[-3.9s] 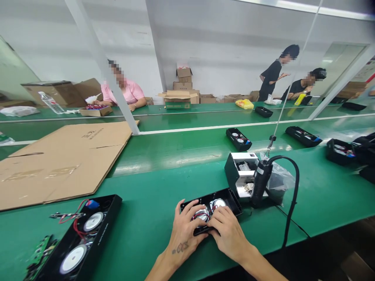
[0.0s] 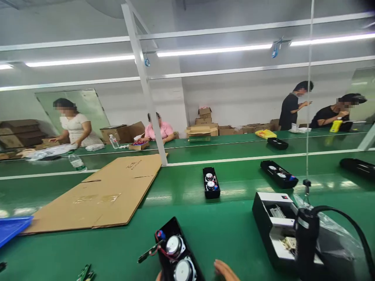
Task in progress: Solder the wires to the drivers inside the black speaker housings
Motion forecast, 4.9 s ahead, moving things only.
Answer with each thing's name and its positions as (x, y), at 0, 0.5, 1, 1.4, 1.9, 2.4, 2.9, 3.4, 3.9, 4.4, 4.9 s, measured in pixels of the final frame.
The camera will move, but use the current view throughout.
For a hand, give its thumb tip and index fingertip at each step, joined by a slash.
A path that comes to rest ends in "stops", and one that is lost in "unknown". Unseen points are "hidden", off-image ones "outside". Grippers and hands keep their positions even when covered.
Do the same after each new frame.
black speaker housing: hidden (229, 271) (237, 265) (238, 261) (237, 264) (238, 263) (239, 262) (236, 254) stops
wired green circuit board: (150, 252) (150, 252) (150, 252) (233, 269) hidden hidden hidden hidden hidden hidden hidden

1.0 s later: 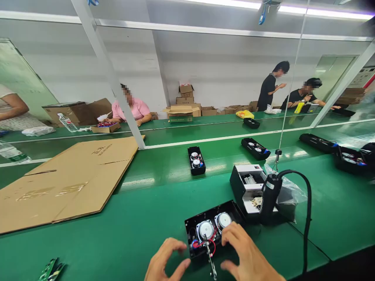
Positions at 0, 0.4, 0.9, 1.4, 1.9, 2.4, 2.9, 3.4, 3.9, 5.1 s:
black speaker housing: (214, 227) (215, 224) (215, 226) (216, 225) (217, 224) (214, 218) (214, 216) (213, 216) (212, 217) (215, 227)
wired green circuit board: (210, 260) (211, 229) hidden hidden hidden hidden hidden hidden hidden hidden
left hand: (187, 260)/(185, 252) (200, 244)/(201, 240) (204, 245)/(208, 237) (198, 255)/(209, 240) (207, 250)/(214, 240) (207, 229)/(195, 222) (207, 229)/(193, 217) (207, 231)/(194, 217) (209, 231)/(199, 226) (209, 250)/(209, 247)
right hand: (225, 260)/(224, 247) (215, 229)/(213, 229) (224, 234)/(215, 238) (219, 239)/(218, 244) (221, 245)/(212, 242) (211, 230)/(207, 217) (209, 231)/(204, 216) (208, 230)/(208, 220) (209, 230)/(204, 222) (269, 203)/(273, 192)

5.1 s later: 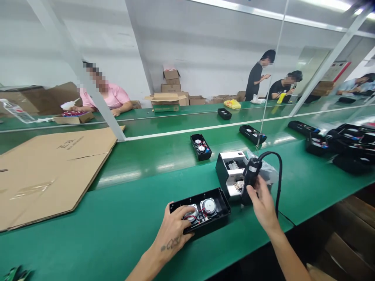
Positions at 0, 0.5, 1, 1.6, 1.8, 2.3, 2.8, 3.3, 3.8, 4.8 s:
black electric screwdriver: (250, 180) (287, 178) (252, 180) (213, 207) (207, 207) (206, 208) (202, 216) (260, 186) (256, 197) (253, 198)
black speaker housing: (200, 213) (199, 215) (199, 215) (195, 217) (195, 218) (195, 217) (195, 211) (196, 204) (192, 216) (193, 219)
left hand: (193, 234)/(193, 232) (189, 236)/(192, 236) (191, 238)/(193, 236) (195, 236)/(201, 232) stops
right hand: (249, 186)/(252, 176) (261, 175)/(268, 170) (236, 183)/(240, 173) (189, 217)/(194, 204) (186, 215)/(191, 204) (184, 219)/(188, 208) (179, 226)/(185, 217) (237, 183)/(244, 178) (239, 194)/(243, 189) (236, 196)/(240, 192)

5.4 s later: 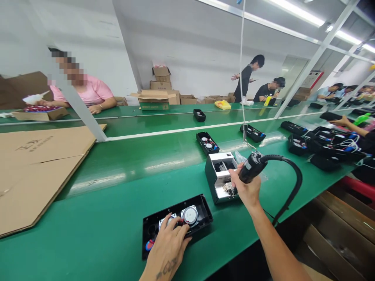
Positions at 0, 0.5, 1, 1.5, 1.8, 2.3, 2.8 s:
black electric screwdriver: (248, 172) (245, 195) (223, 200) (219, 207) (222, 202) (225, 200) (215, 216)
right hand: (230, 170)/(236, 169) (222, 197)/(227, 187) (201, 202)/(206, 193) (197, 209)/(202, 201) (199, 206)/(204, 197) (202, 202)/(207, 193) (190, 217)/(196, 211)

